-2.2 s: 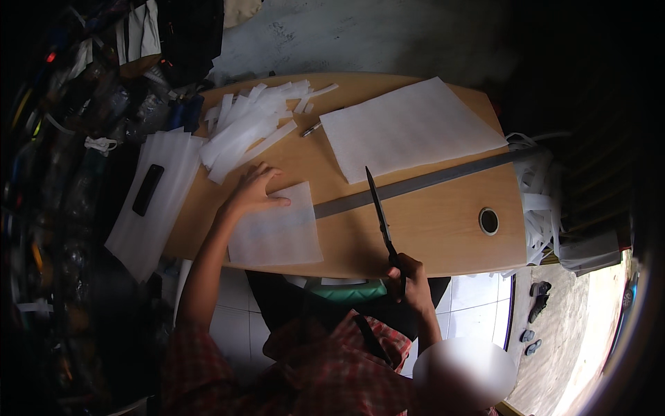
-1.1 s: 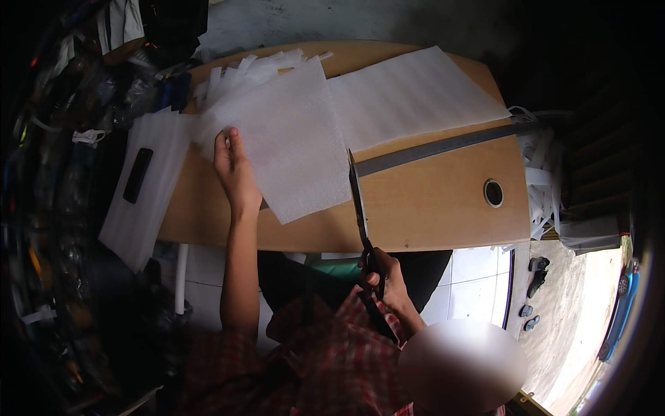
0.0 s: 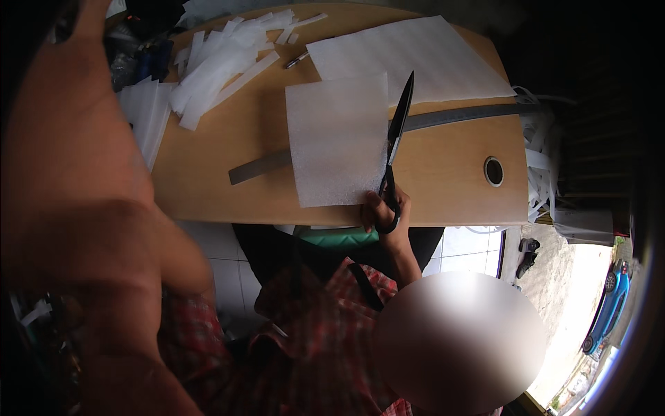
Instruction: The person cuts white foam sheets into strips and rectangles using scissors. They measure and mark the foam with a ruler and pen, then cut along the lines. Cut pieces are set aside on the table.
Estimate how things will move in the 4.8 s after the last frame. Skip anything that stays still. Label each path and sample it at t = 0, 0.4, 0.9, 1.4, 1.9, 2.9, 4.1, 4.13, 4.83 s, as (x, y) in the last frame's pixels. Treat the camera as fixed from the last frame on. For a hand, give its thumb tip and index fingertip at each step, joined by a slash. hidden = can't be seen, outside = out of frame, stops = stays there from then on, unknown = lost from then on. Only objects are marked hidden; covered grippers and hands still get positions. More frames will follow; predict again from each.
black scissors: (392, 158) (393, 159) (368, 199) (351, 210) (348, 206) (354, 202) (352, 207) (352, 208) (351, 197)
small white foam sheet: (338, 139) (329, 138) (285, 80) (289, 85) (295, 94) (314, 117) (311, 134) stops
right hand: (368, 191)/(370, 197) (367, 195)/(368, 202) (372, 270)/(358, 231) (364, 281)/(351, 243) (340, 279)/(350, 252) (352, 278)/(356, 254) (358, 282)/(357, 255) (358, 283)/(356, 255) (342, 271)/(352, 248)

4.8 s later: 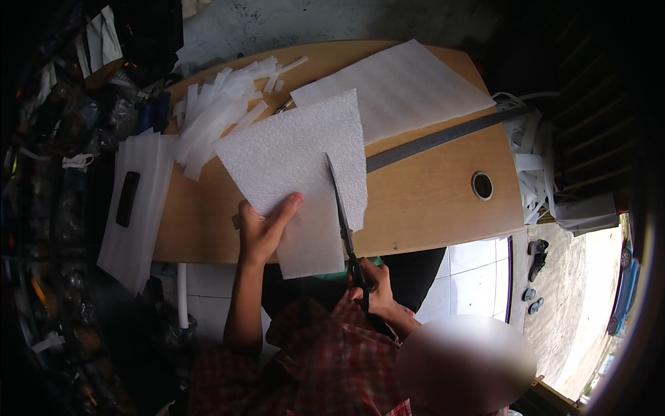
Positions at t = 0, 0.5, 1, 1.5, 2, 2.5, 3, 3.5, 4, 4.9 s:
black scissors: (346, 231) (348, 226) (347, 223) (350, 212) (363, 212) (340, 247) (340, 246) (339, 243) (340, 235) (341, 227)
small white foam sheet: (303, 177) (304, 186) (303, 197) (301, 206) (270, 169) (269, 143) (270, 143) (275, 145) (293, 157) (309, 177)
left hand: (296, 197)/(292, 191) (301, 204)/(297, 199) (301, 214)/(292, 199) (304, 216)/(296, 203) (271, 171)/(268, 169) (279, 147)/(273, 143) (281, 150)/(271, 144) (287, 154)/(278, 148) (304, 166)/(294, 158) (322, 190)/(317, 177)
right hand: (342, 299)/(352, 278) (344, 296)/(355, 274) (346, 291)/(355, 273) (359, 278)/(357, 262) (375, 268)/(358, 256) (357, 316)/(361, 285) (342, 313)/(358, 287) (352, 316)/(360, 290) (346, 309)/(355, 284) (341, 299)/(348, 272)

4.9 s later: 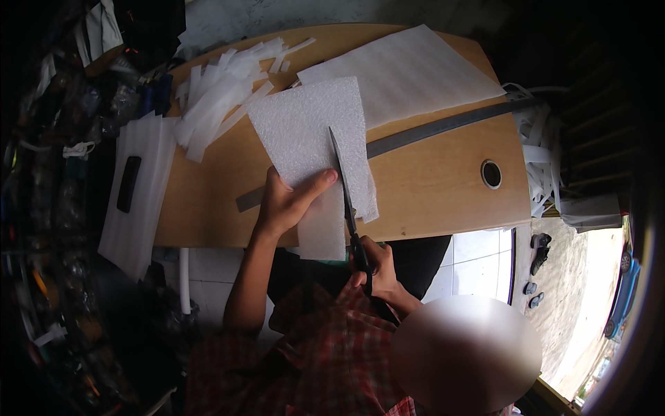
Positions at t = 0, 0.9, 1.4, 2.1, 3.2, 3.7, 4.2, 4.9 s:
black scissors: (349, 211) (344, 209) (341, 203) (355, 215) (339, 237) (335, 234) (340, 228) (341, 222)
small white foam sheet: (317, 159) (311, 174) (307, 181) (259, 154) (246, 124) (275, 137) (289, 128) (303, 130)
left hand: (331, 173)/(326, 159) (312, 152)/(310, 153) (313, 164)/(311, 169) (242, 129)/(244, 123) (227, 108)/(218, 103) (261, 117)/(253, 108) (290, 147)/(294, 156) (311, 164)/(306, 185)
right hand: (348, 285)/(355, 258) (344, 283)/(354, 255) (339, 271)/(349, 248) (361, 279)/(360, 251) (343, 299)/(358, 272) (343, 290)/(354, 271) (338, 292)/(357, 274) (346, 287)/(355, 263)

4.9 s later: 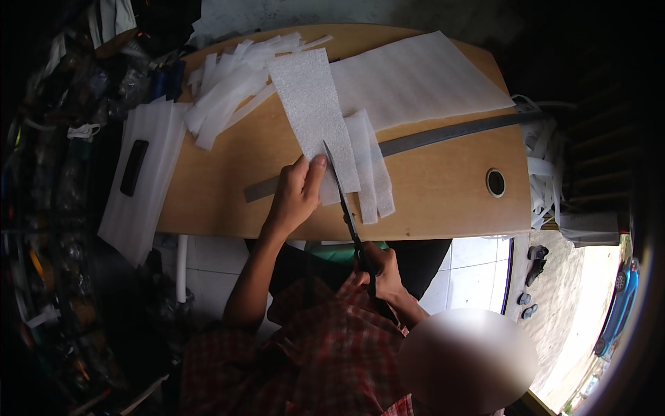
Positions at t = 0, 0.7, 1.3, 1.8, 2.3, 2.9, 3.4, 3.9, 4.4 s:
black scissors: (348, 218) (347, 217) (349, 212) (348, 202) (347, 199) (342, 184) (414, 184) (425, 181) (434, 180)
small white foam sheet: (317, 125) (318, 143) (324, 152) (328, 161) (324, 174) (304, 186) (359, 185) hidden hidden
bunch of white foam strips: (371, 167) (371, 167) (371, 167) (371, 167) (371, 167) (371, 167) (371, 167) (368, 166) (364, 132)
left hand: (324, 159)/(316, 180) (316, 149)/(316, 170) (312, 140)/(314, 159) (326, 156)/(327, 170) (326, 150)/(326, 162) (306, 154)/(304, 170) (362, 157)/(344, 149) (358, 174)/(397, 172) (335, 138)/(356, 111)
right hand: (349, 283)/(358, 261) (338, 280)/(359, 261) (346, 278)/(362, 255) (340, 268)/(359, 251) (341, 265)/(357, 247) (336, 234)/(355, 230) (413, 231)/(407, 232) (433, 217)/(420, 220) (444, 217)/(425, 218)

